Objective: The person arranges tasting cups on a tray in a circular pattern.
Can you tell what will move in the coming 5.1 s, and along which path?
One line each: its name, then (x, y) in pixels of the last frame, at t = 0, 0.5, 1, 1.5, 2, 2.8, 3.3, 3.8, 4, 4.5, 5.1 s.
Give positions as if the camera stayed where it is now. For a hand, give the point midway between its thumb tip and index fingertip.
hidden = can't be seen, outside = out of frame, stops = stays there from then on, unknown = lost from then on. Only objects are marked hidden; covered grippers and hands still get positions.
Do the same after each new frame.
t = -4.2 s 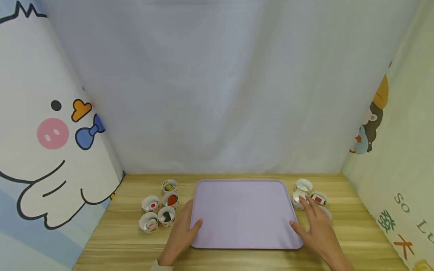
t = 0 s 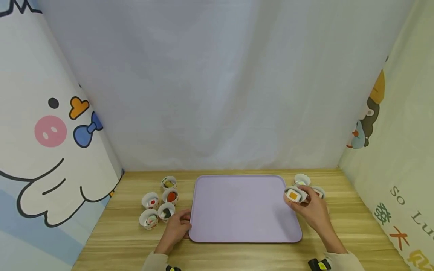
paper cup with yellow-centered sushi: (294, 196) (277, 187) (262, 181) (250, 177) (244, 178) stops
right hand: (286, 191) (270, 182) (255, 176) (243, 173) (239, 174) (237, 175) (238, 174) (243, 173) (246, 173) (256, 177) (273, 182)

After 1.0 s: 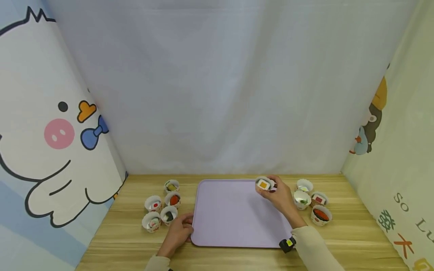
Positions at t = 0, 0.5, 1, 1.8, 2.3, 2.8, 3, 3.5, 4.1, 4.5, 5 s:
paper cup with yellow-centered sushi: (264, 185) (252, 182) (246, 183) stops
right hand: (257, 181) (246, 178) (242, 178) (240, 179) (240, 179) (246, 177) (248, 178) (258, 181) (275, 186) (289, 190) (302, 195)

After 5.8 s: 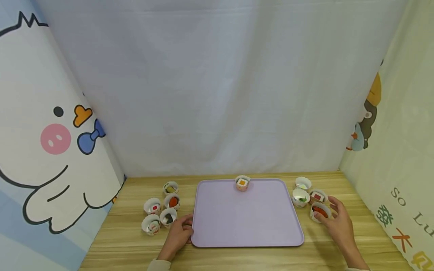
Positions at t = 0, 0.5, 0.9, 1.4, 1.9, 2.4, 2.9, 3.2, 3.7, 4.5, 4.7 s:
paper cup with red roe sushi: (320, 212) (320, 212) (320, 213) (320, 212) (321, 213) (320, 210) (314, 201) (306, 196) (292, 190) (275, 186) (270, 185)
right hand: (313, 200) (313, 202) (312, 203) (312, 205) (310, 205) (309, 202) (303, 194) (297, 190) (283, 184) (267, 180) (263, 180)

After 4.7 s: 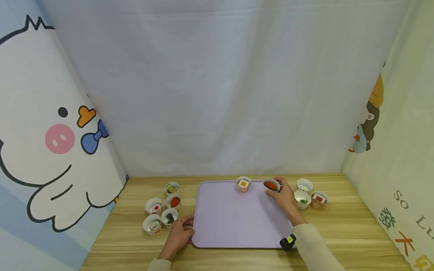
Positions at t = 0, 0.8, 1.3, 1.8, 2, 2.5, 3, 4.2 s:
paper cup with red roe sushi: (271, 187) (262, 189) (259, 188) stops
right hand: (264, 181) (255, 183) (253, 184) (252, 183) (253, 184) (256, 183) (260, 182) (277, 186)

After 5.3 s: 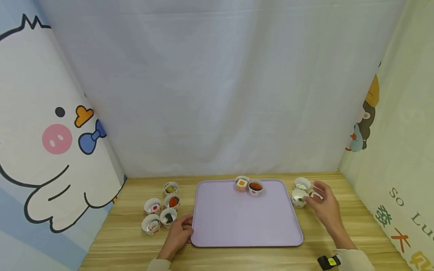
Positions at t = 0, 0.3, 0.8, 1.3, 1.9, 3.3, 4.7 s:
paper cup with red-centered sushi: (316, 198) (316, 198) (316, 198) (316, 198) (318, 198) (325, 194) (296, 194)
right hand: (302, 185) (307, 186) (312, 188) (312, 192) (311, 192) (316, 190) (289, 189)

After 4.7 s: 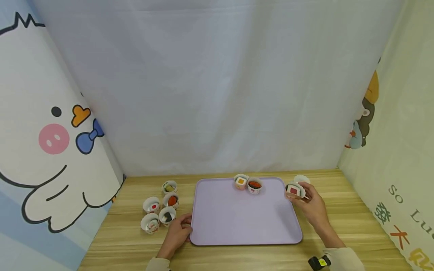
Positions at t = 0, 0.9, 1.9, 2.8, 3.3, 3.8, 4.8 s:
paper cup with red-centered sushi: (295, 192) (276, 192) (267, 195) stops
right hand: (288, 187) (270, 188) (260, 190) (261, 192) (267, 191) (277, 187) (297, 184)

